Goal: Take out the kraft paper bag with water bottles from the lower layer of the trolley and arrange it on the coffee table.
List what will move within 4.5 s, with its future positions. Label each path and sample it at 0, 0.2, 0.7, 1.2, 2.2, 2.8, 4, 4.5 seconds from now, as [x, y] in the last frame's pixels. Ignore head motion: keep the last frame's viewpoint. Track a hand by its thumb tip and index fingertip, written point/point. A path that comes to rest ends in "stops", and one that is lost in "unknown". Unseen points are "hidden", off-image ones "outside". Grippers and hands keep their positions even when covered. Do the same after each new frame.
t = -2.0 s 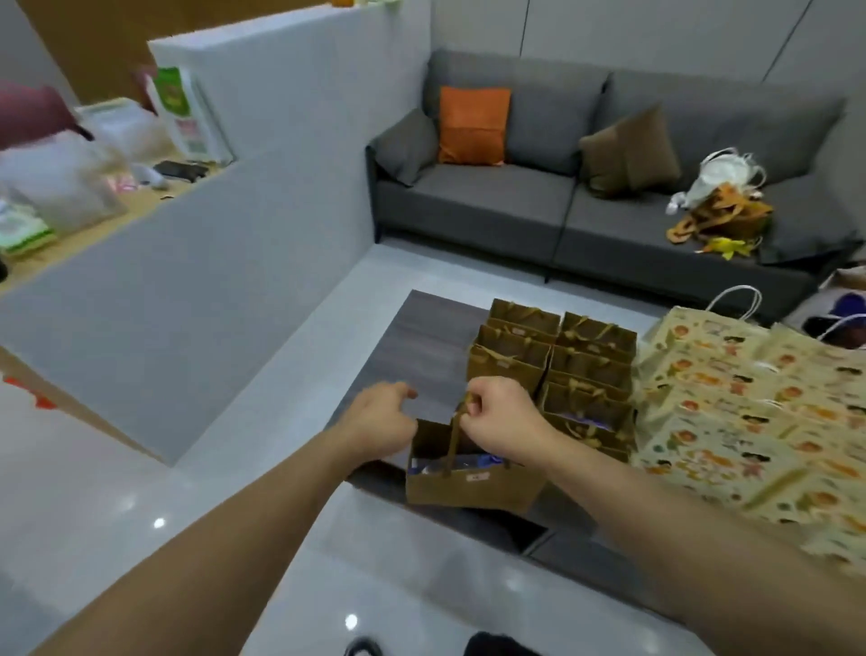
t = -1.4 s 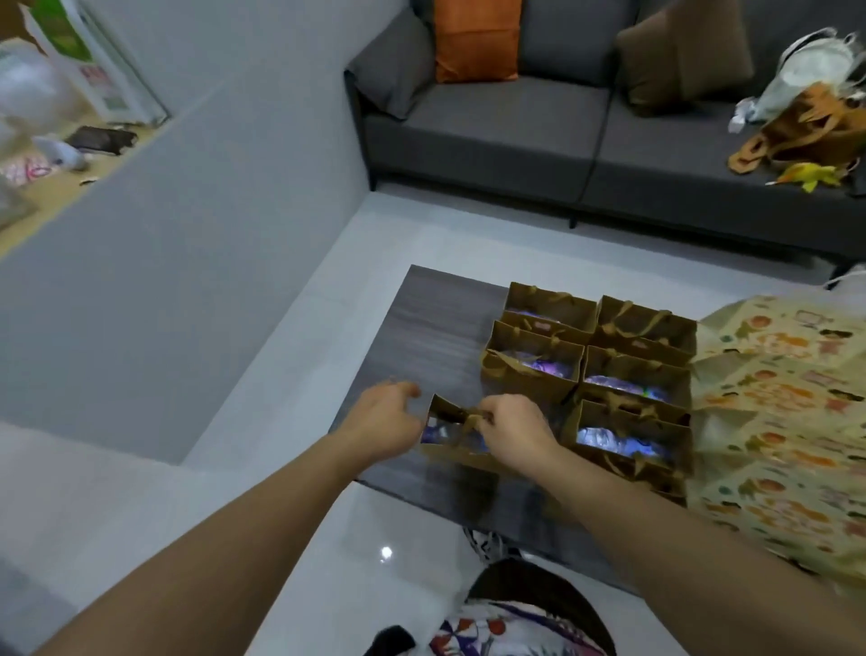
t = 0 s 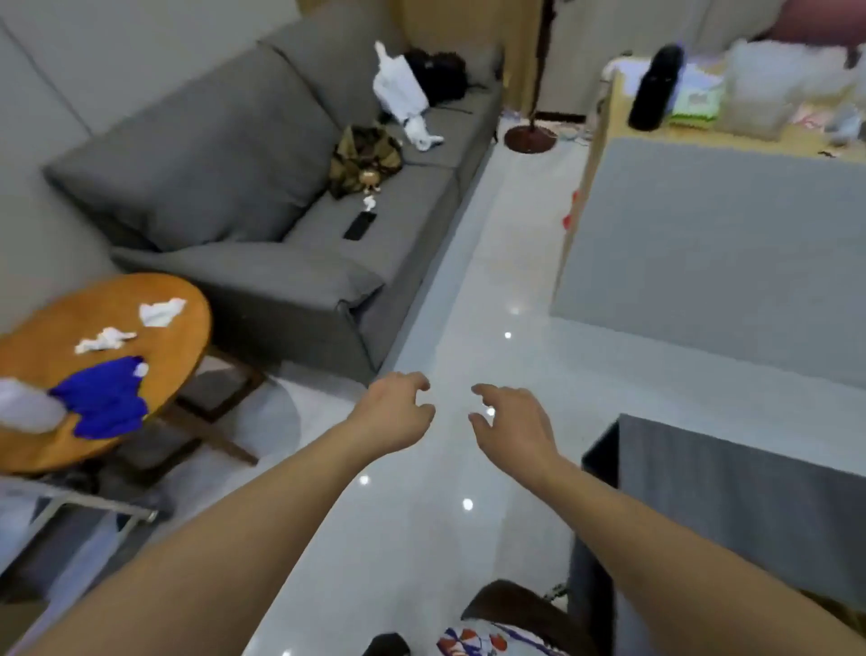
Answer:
kraft paper bag with water bottle: hidden hidden hidden hidden [35, 544] [30, 541] [48, 548] [54, 560]
left hand: [432, 402]/[428, 382] [232, 466]/[230, 438] outside outside [61, 591]/[60, 588] [64, 582]/[63, 580] [58, 571]/[62, 565] [71, 589]/[77, 576]
right hand: [475, 409]/[476, 381] [286, 452]/[290, 415] outside outside [76, 563]/[72, 551] [40, 528]/[32, 507] [83, 552]/[91, 546] [99, 577]/[108, 576]

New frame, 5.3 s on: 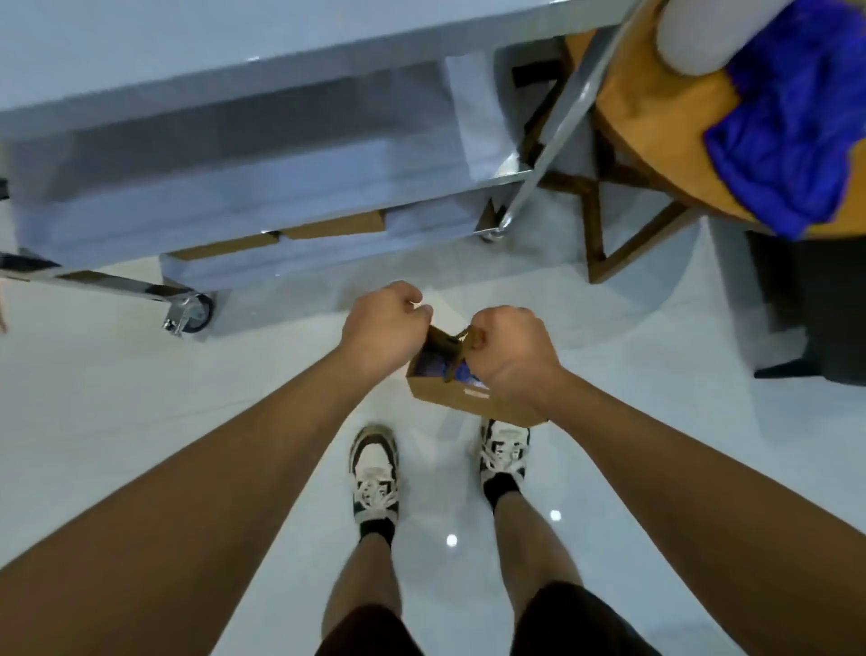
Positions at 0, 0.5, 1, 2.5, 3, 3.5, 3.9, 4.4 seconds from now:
kraft paper bag with water bottle: [464, 380] hidden hidden outside outside outside outside hidden

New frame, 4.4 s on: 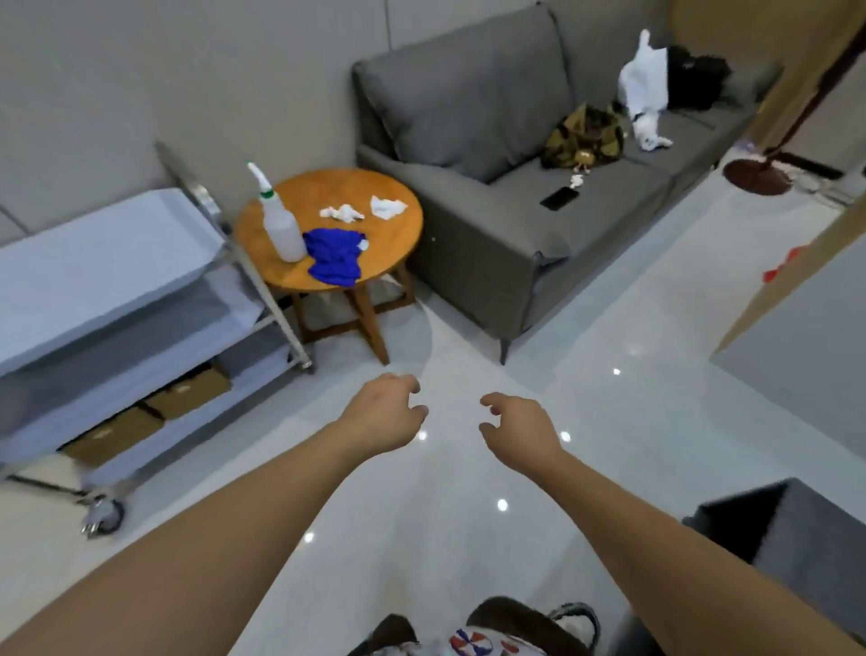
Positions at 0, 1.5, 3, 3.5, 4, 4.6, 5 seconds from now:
kraft paper bag labeled 6: [188, 392] [188, 392] [197, 398] [193, 410] [203, 436] [166, 359] [292, 320]
left hand: [425, 400]/[417, 381] [169, 426]/[163, 426] [165, 416]/[164, 414] [176, 434]/[178, 430] [176, 433]/[176, 434] [166, 316]/[169, 313] [314, 254]/[323, 247]
right hand: [487, 422]/[484, 395] [210, 401]/[211, 388] [198, 425]/[187, 415] [198, 423]/[209, 427] [196, 411]/[205, 409] [185, 344]/[185, 340] [302, 268]/[298, 278]

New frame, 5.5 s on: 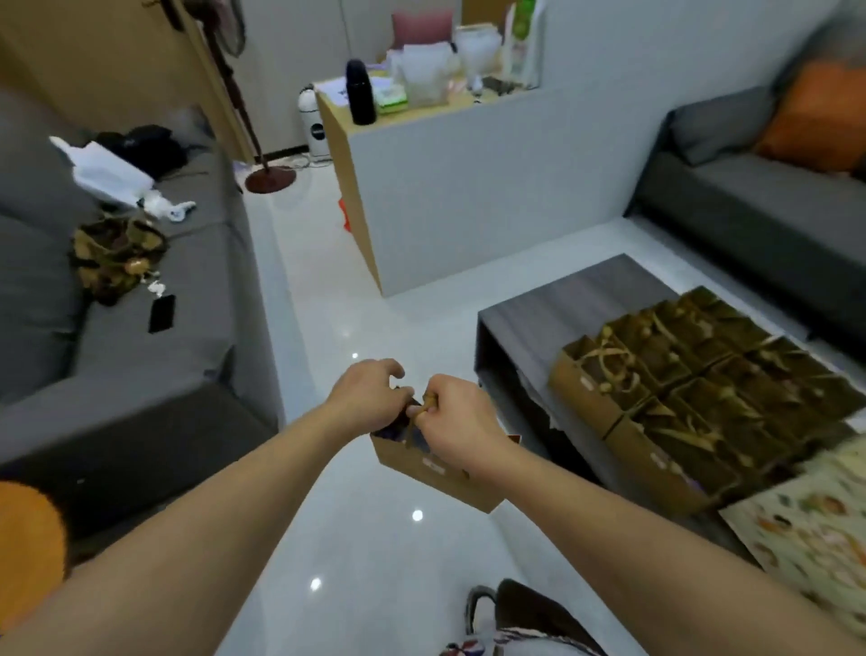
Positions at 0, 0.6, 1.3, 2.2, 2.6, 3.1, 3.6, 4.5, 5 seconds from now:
kraft paper bag labeled 6: [440, 463] [535, 309] [565, 224] [634, 250] [628, 255] [628, 255] hidden hidden hidden
left hand: [412, 385]/[403, 370] [521, 250]/[518, 246] [559, 180]/[561, 180] [584, 206]/[581, 207] [551, 199]/[545, 200] [405, 202]/[392, 201] [148, 488]/[113, 500] outside outside
right hand: [418, 402]/[430, 413] [552, 267]/[549, 265] [582, 187]/[580, 185] [646, 230]/[648, 229] [570, 209]/[574, 205] [426, 217]/[419, 203] [191, 435]/[147, 421] outside outside

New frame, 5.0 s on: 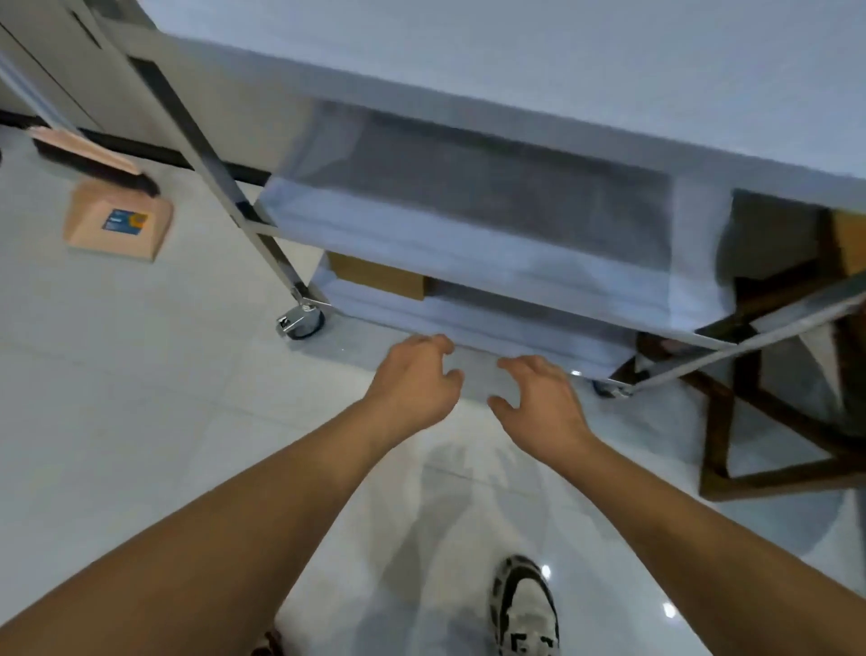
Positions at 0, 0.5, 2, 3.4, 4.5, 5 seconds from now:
kraft paper bag with water bottle: hidden [497, 266] [495, 302] hidden hidden hidden
left hand: [460, 367]/[449, 343] [478, 325]/[475, 307] [452, 327]/[447, 306] unknown
right hand: [490, 396]/[501, 359] [495, 319]/[503, 292] [486, 335]/[489, 331] unknown

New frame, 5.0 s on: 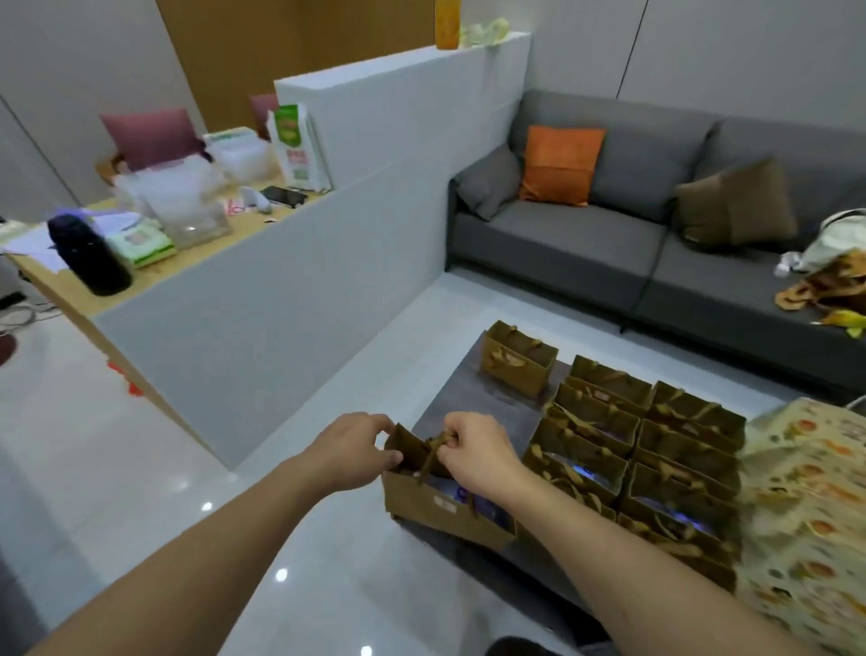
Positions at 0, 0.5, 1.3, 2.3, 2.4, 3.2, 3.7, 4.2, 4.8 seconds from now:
kraft paper bag with water bottle: [447, 496] [448, 391] [495, 355] hidden hidden hidden hidden hidden hidden
left hand: [402, 448]/[395, 425] [416, 358]/[411, 347] [455, 351]/[447, 348] [260, 596]/[221, 603] outside unknown
right hand: [450, 446]/[451, 452] [462, 372]/[457, 370] [500, 352]/[501, 353] [282, 552]/[247, 532] outside unknown

